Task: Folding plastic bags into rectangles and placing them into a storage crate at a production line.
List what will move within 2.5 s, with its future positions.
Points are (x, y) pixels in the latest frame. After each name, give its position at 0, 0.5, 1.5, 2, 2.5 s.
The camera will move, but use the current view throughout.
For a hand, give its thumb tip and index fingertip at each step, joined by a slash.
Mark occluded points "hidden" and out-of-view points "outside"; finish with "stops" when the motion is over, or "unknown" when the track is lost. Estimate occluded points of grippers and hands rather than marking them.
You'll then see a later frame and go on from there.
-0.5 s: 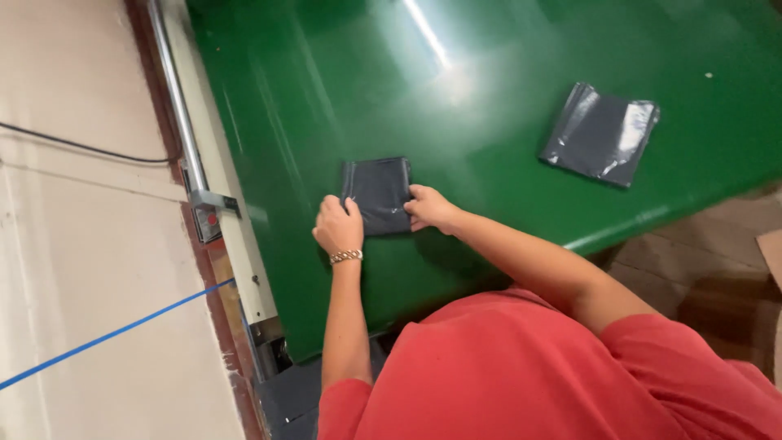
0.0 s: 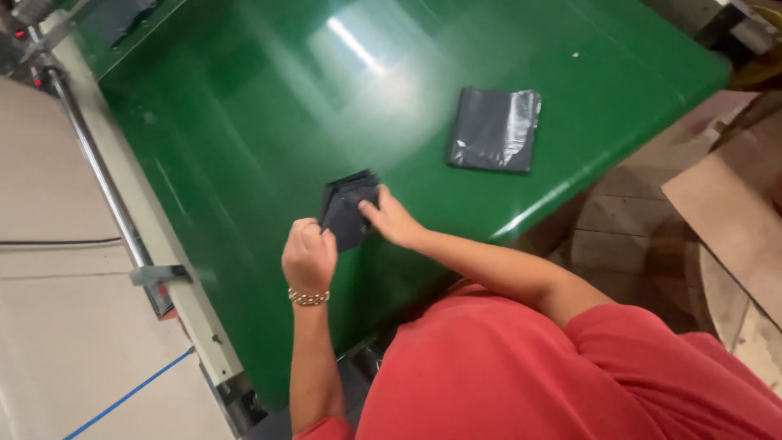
folded black plastic bag: (349, 210) (485, 133) (549, 141) outside outside
folded black plastic bag: (494, 128) (509, 136) (547, 153) outside outside
left hand: (324, 228)/(318, 229) (452, 129)/(443, 136) (533, 130)/(526, 119) (636, 147)/(640, 123) (539, 177)/(537, 168)
right hand: (360, 203)/(371, 195) (511, 125)/(530, 95) (552, 138)/(569, 76) outside outside

